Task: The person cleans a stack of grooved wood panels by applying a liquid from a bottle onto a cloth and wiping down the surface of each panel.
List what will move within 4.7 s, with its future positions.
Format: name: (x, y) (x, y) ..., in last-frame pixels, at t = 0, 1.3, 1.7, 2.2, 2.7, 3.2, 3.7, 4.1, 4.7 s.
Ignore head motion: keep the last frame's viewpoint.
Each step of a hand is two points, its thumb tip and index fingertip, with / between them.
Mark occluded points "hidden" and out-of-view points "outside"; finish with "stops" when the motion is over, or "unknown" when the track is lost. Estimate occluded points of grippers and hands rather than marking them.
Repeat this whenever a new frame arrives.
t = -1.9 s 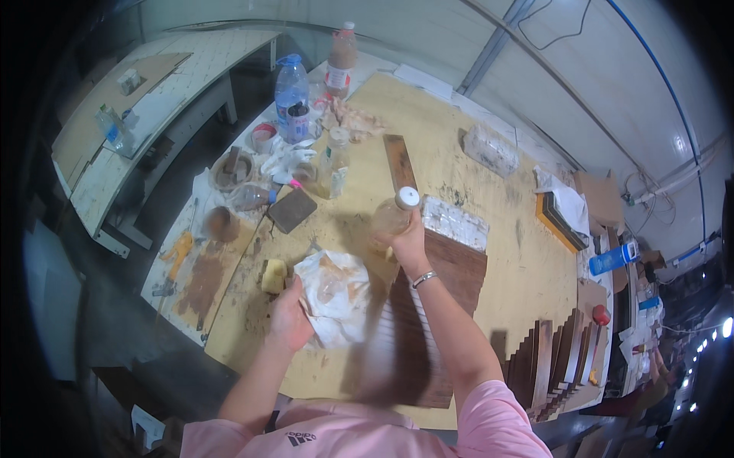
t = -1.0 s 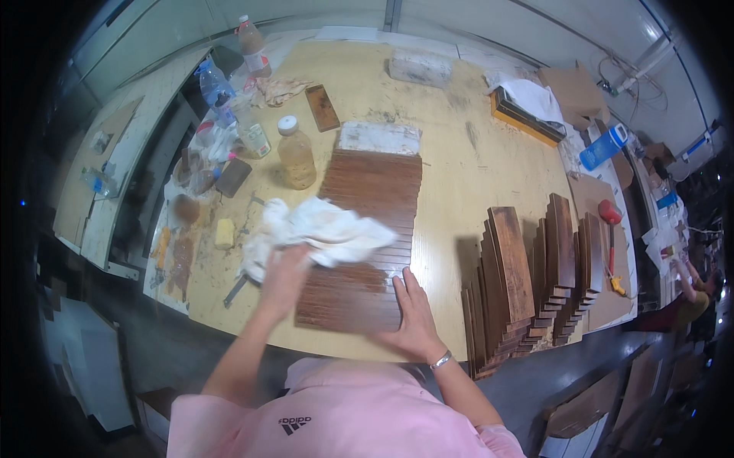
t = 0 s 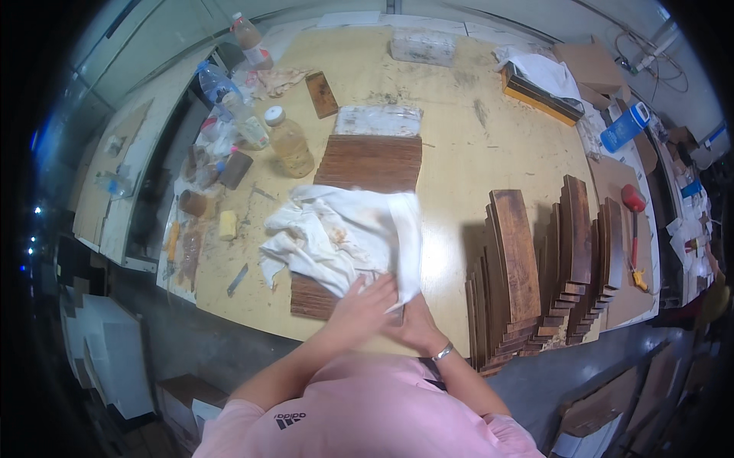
stained white cloth: (344, 238) (277, 238) (333, 242) (340, 224) (345, 229) (343, 223) stops
left hand: (366, 293)/(373, 268) (275, 276)/(287, 269) (368, 298)/(368, 283) (354, 290)/(350, 279) (369, 287)/(370, 278) (366, 271)/(362, 247) (364, 271)/(365, 247) stops

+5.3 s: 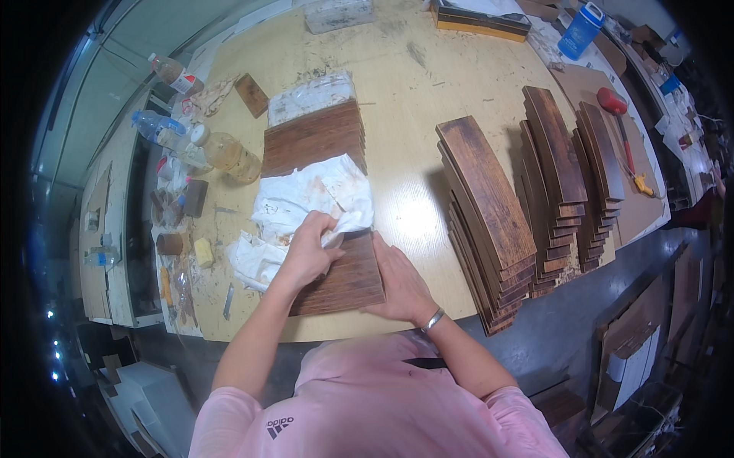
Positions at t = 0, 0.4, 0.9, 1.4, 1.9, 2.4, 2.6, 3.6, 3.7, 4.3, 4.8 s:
stained white cloth: (303, 211) (308, 245) (308, 263) (313, 267) (212, 291) (251, 310) (229, 370) (224, 279) (223, 273) (199, 271) (200, 280)
small dark metal blade: (227, 302) (227, 302) (227, 302) (227, 306) (228, 310) (228, 313) (236, 296) (195, 249) stops
left hand: (341, 252)/(334, 232) (305, 292)/(317, 275) (329, 322)/(341, 308) (340, 317)/(354, 297) (172, 299)/(177, 280) (241, 308)/(239, 299) (236, 302)/(232, 298) (220, 271)/(211, 255) (220, 266)/(215, 252) (184, 249)/(190, 238) (193, 256)/(195, 249)
right hand: (365, 307)/(379, 234) (364, 307)/(372, 244) (361, 295)/(362, 251) (367, 306)/(362, 258) (375, 302)/(384, 232) (296, 327)/(290, 307) (193, 354)/(223, 333) (217, 236)/(212, 228) (214, 227)/(207, 220) (205, 233)/(204, 229) (202, 253)/(207, 251)

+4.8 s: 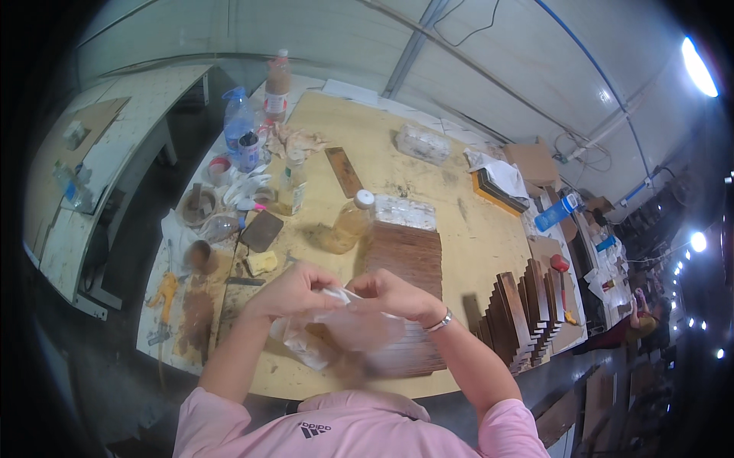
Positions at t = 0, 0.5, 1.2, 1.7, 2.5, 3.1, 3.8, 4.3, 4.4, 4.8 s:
stained white cloth: (327, 326) (352, 300) (315, 297) (320, 298) (321, 297) (307, 296) (365, 314) (336, 307) (364, 320) (346, 320)
white-capped bottle of amber liquid: (352, 222) (352, 222) (348, 217) (331, 237) (342, 228) (351, 221) stops
left hand: (335, 302)/(337, 296) (340, 307)/(342, 295) (279, 274)/(282, 266) (284, 268)/(286, 249) (287, 271)/(290, 254) (262, 290)/(260, 260) (399, 344)/(419, 333) (361, 332)/(371, 315) (403, 318)/(398, 299) (376, 340)/(394, 316)
right hand: (354, 303)/(345, 302) (376, 278)/(363, 281) (334, 231)/(351, 208) (341, 247)/(325, 229) (344, 239)/(330, 229) (334, 240)/(348, 211) (415, 372)/(437, 324) (413, 373)/(438, 322) (414, 380)/(438, 330) (411, 375)/(434, 328)

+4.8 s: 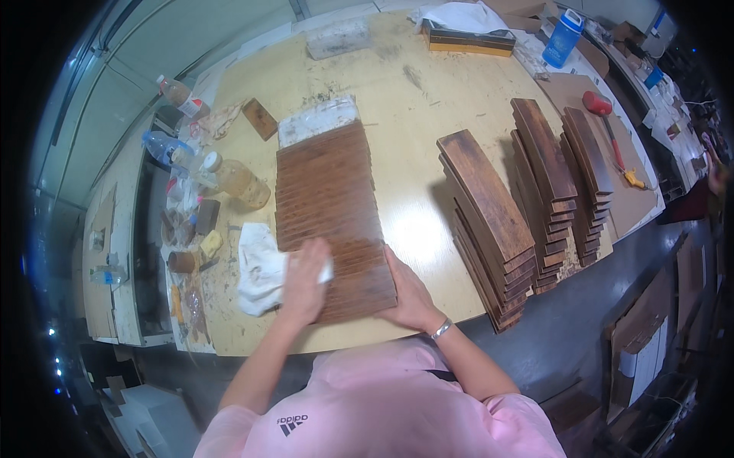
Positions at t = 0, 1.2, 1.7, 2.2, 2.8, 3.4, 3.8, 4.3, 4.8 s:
stained white cloth: (270, 269) (252, 245) (294, 224) (282, 229) (288, 222) (246, 244) (248, 243) (258, 230) (276, 207)
left hand: (321, 278)/(331, 245) (271, 233)/(281, 230) (349, 233)/(365, 208) (329, 232)/(350, 215) (338, 224)/(357, 208) (274, 226)/(279, 222) (283, 221)/(290, 211) (296, 217)/(309, 198) (324, 199)/(338, 183)
right hand: (376, 311)/(390, 246) (372, 273)/(399, 220) (361, 249)/(383, 208) (359, 249)/(382, 208) (360, 250)/(385, 208) (360, 222)/(385, 184) (358, 209)/(381, 174) (359, 208)/(381, 175) (364, 210)/(384, 175)

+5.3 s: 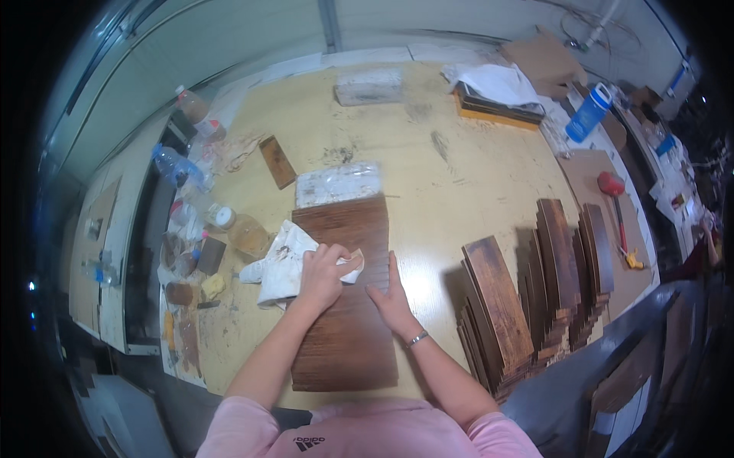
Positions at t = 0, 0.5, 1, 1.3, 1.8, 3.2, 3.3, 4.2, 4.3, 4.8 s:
stained white cloth: (289, 264) (301, 265) (293, 260) (308, 258) (300, 258) (270, 296) (249, 295) (245, 299) (265, 300) (258, 309)
left hand: (348, 269)/(368, 261) (359, 269)/(382, 255) (347, 258)/(366, 238) (365, 252)/(374, 232) (361, 247)/(371, 225) (311, 312)/(317, 300) (274, 306)/(274, 295) (281, 296)/(284, 278) (308, 307)/(315, 290) (286, 344)/(291, 325)
right hand: (368, 285)/(394, 250) (365, 285)/(389, 251) (367, 286)/(392, 253) (365, 285)/(390, 252) (367, 286)/(392, 254) (375, 278)/(395, 246) (373, 278)/(394, 246) (377, 282)/(395, 255) (377, 283)/(396, 255) (382, 315)/(403, 284)

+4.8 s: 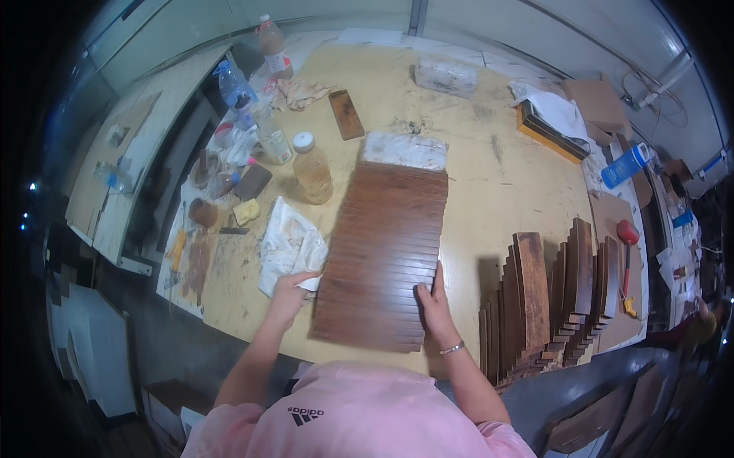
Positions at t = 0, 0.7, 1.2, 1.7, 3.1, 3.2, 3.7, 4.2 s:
stained white cloth: (290, 248) (297, 254) (293, 254) (293, 251) (275, 261) (275, 262) (261, 265) (273, 275)
left hand: (308, 291)/(319, 273) (335, 294)/(354, 283) (321, 288)/(337, 274) (274, 253)/(281, 239) (255, 265)/(250, 264) (248, 272)/(244, 274) (235, 268)/(242, 272) (263, 272)/(259, 263)
right hand: (419, 283)/(440, 261) (416, 282)/(435, 262) (415, 283)/(436, 262) (340, 202)/(363, 166) (306, 239)/(289, 224) (304, 237)/(284, 220) (304, 227)/(288, 199) (295, 258)/(292, 259)

